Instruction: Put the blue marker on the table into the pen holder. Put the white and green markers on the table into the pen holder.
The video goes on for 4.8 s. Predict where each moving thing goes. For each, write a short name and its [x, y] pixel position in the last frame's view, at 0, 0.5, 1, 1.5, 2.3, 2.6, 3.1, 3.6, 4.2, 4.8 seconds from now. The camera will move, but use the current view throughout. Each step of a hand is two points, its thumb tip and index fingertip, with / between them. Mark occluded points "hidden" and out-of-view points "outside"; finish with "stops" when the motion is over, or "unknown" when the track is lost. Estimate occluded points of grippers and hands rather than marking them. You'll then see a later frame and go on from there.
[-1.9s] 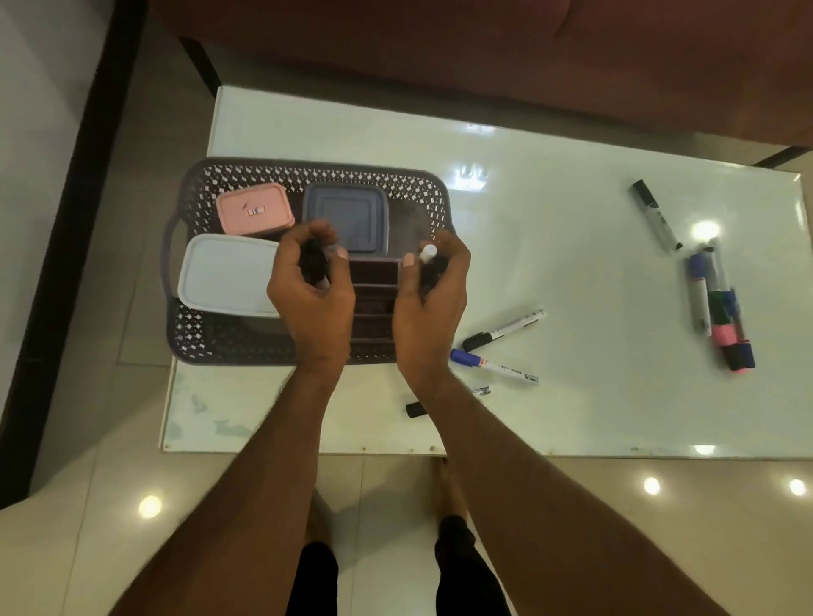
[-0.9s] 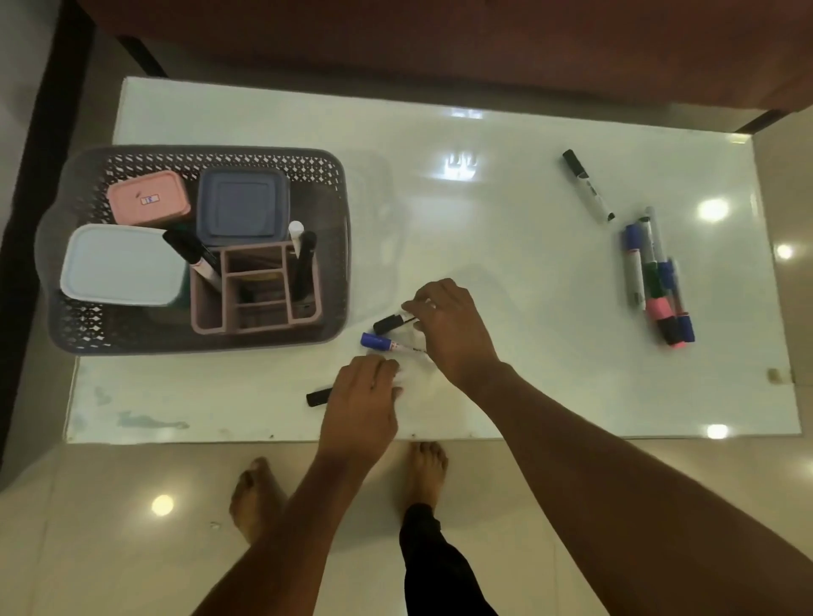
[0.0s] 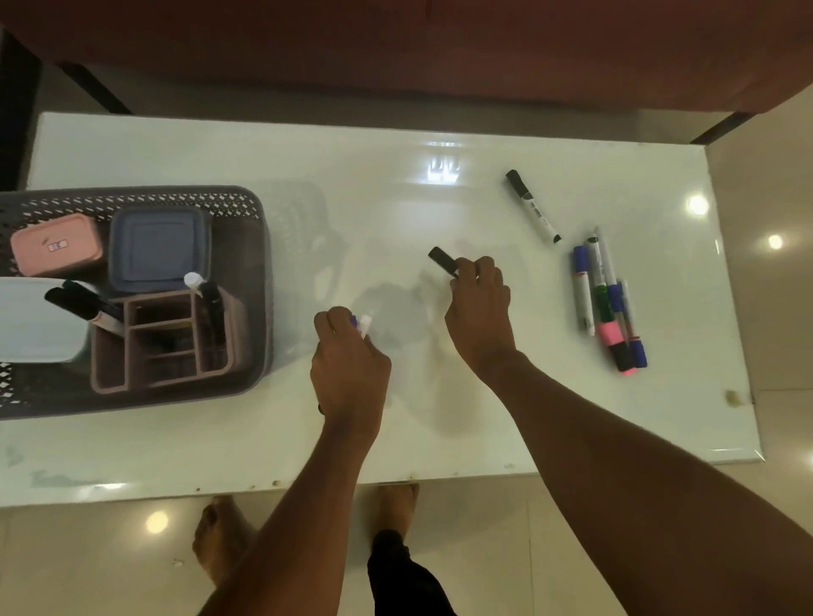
black-capped marker: [452, 267] [476, 236] [499, 208] [398, 220] [194, 331] [224, 322] [227, 326] [215, 326] [215, 326] hidden
black-capped marker: [362, 329] [387, 259] [373, 260] [273, 261] [65, 345] [88, 351] [95, 340] [93, 327] stops
black-capped marker: [533, 206] [526, 191] [495, 194] [394, 215] [199, 317] [228, 306] [222, 305] [207, 297] [207, 297] hidden
blue-capped marker: [354, 323] [396, 264] [383, 260] [283, 265] [65, 340] [82, 333] [88, 322] [92, 309] stops
blue-capped marker: [583, 290] [583, 290] [583, 290] [583, 290] [583, 290] [583, 290] [583, 290] [583, 290] [583, 290] [584, 267]
left hand: [370, 337]/[356, 327] [392, 279]/[383, 262] [373, 279]/[373, 263] [291, 271]/[272, 253] [77, 336]/[52, 318] [103, 343]/[60, 320] [109, 338]/[54, 315] [113, 358]/[45, 343] [430, 300]/[411, 273] [599, 273]/[571, 270]
right hand: [466, 289]/[463, 275] [524, 213]/[536, 203] [510, 225]/[509, 221] [374, 227]/[386, 210] [177, 325]/[194, 303] [205, 324]/[229, 294] [202, 322]/[230, 295] [233, 343]/[261, 313] [524, 308]/[536, 286] [650, 313]/[650, 295]

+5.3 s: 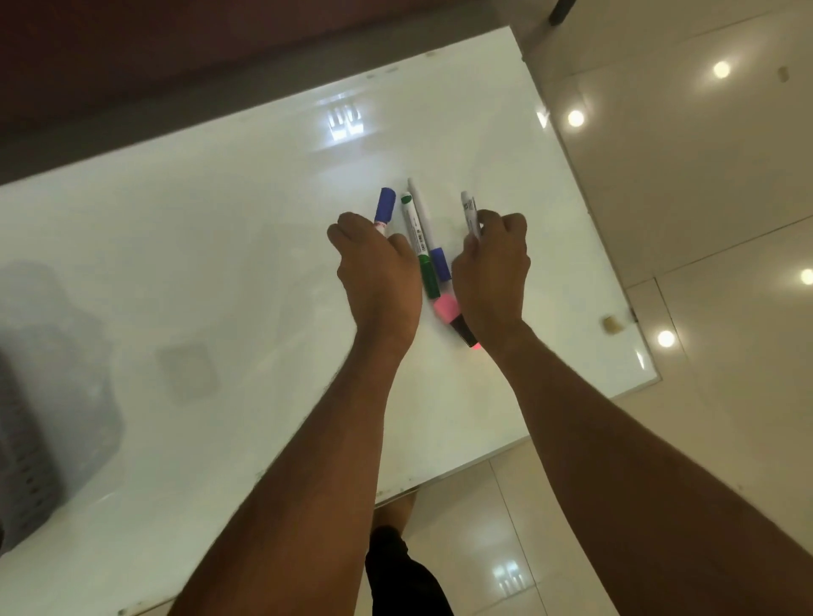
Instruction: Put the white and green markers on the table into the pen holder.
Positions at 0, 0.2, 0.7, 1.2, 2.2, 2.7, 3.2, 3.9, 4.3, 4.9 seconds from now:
blue-capped marker: [382, 216] [389, 209] [384, 218] [231, 229] outside outside outside outside outside outside
green-capped marker: [420, 246] [413, 224] hidden hidden outside outside outside outside outside outside
white marker with blue cap: [428, 230] [420, 213] [428, 214] [356, 193] outside outside outside outside outside outside
white marker with blue cap: [471, 216] [452, 196] [442, 208] [371, 207] outside outside outside outside outside outside
left hand: [383, 235]/[366, 225] [414, 221]/[382, 216] [389, 237]/[368, 227] [237, 271]/[240, 252] outside outside outside outside outside outside
right hand: [478, 236]/[476, 223] [440, 214]/[451, 211] [439, 236]/[446, 233] [349, 229]/[357, 240] outside outside outside outside outside outside

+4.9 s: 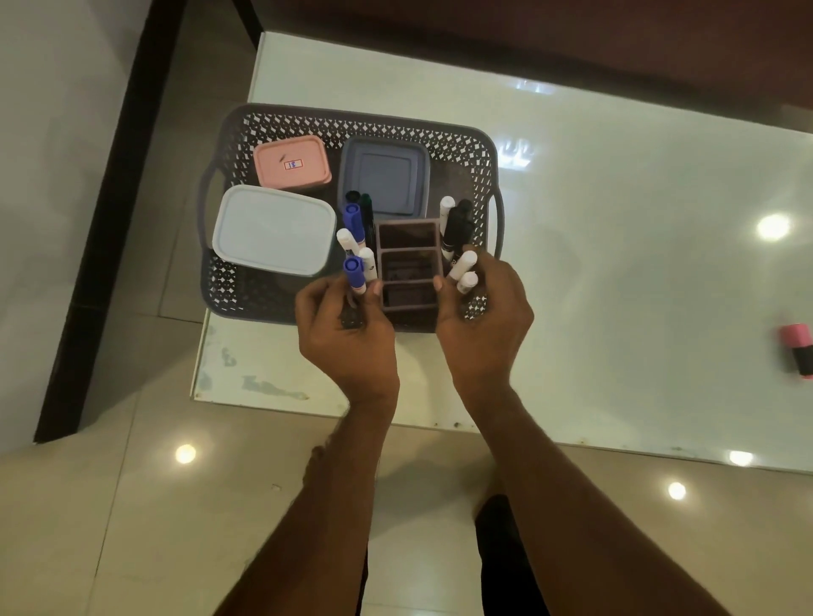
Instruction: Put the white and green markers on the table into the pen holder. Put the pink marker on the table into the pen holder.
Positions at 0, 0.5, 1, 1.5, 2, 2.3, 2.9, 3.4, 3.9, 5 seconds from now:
pink and black highlighter: [799, 349] [799, 349] [799, 349] [799, 349] [799, 349] [796, 344] [756, 314] [592, 235] [420, 244] [405, 269]
left hand: [375, 283]/[349, 273] [377, 272]/[348, 264] [389, 275]/[335, 265] [604, 286]/[566, 247] [781, 328]/[768, 287] [761, 337]/[748, 295] [719, 311]/[706, 268] [553, 269]/[523, 208] [375, 282]/[330, 225] [382, 287]/[337, 231]
right hand: [444, 276]/[469, 260] [463, 268]/[477, 258] [469, 267]/[492, 250] [654, 293]/[673, 280] [809, 343]/outside [792, 354]/outside [759, 317]/[779, 304] [577, 243]/[619, 210] [393, 252]/[430, 206] [391, 270]/[410, 248]

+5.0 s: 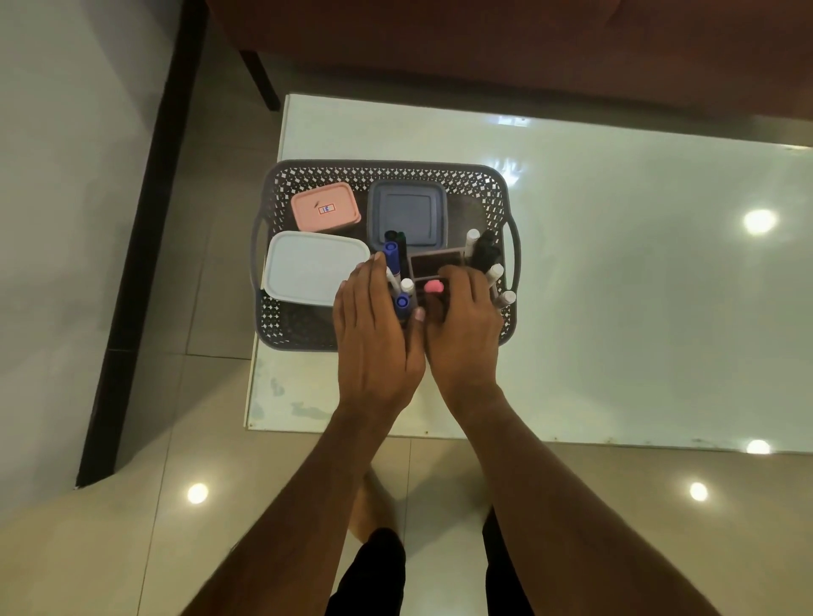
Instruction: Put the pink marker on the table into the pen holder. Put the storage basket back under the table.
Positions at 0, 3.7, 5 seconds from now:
pink and black highlighter: [434, 293] [418, 484] [418, 484]
gray storage basket: [385, 255] [374, 602] [402, 420]
left hand: [420, 311]/[380, 265] outside/[273, 593] [335, 419]/[346, 417]

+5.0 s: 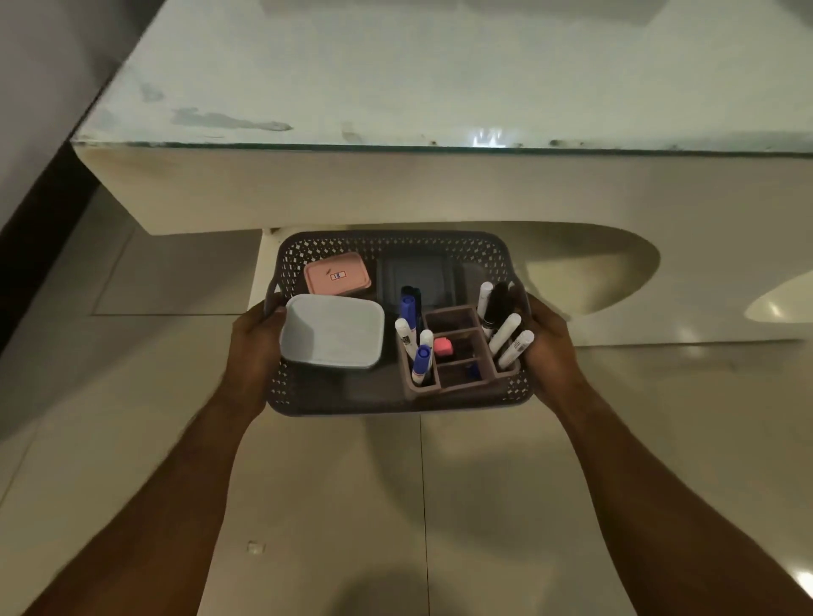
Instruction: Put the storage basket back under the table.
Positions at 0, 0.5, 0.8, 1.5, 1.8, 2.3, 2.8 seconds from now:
gray storage basket: [398, 323] [393, 313] [392, 300] [399, 277] [398, 277] [401, 252] [402, 238]
left hand: [289, 313]/[307, 305] [293, 301]/[309, 297] [292, 289]/[307, 286] [306, 264]/[295, 251] [389, 336]/[352, 293] [383, 300]/[358, 262] [395, 284]/[362, 242]

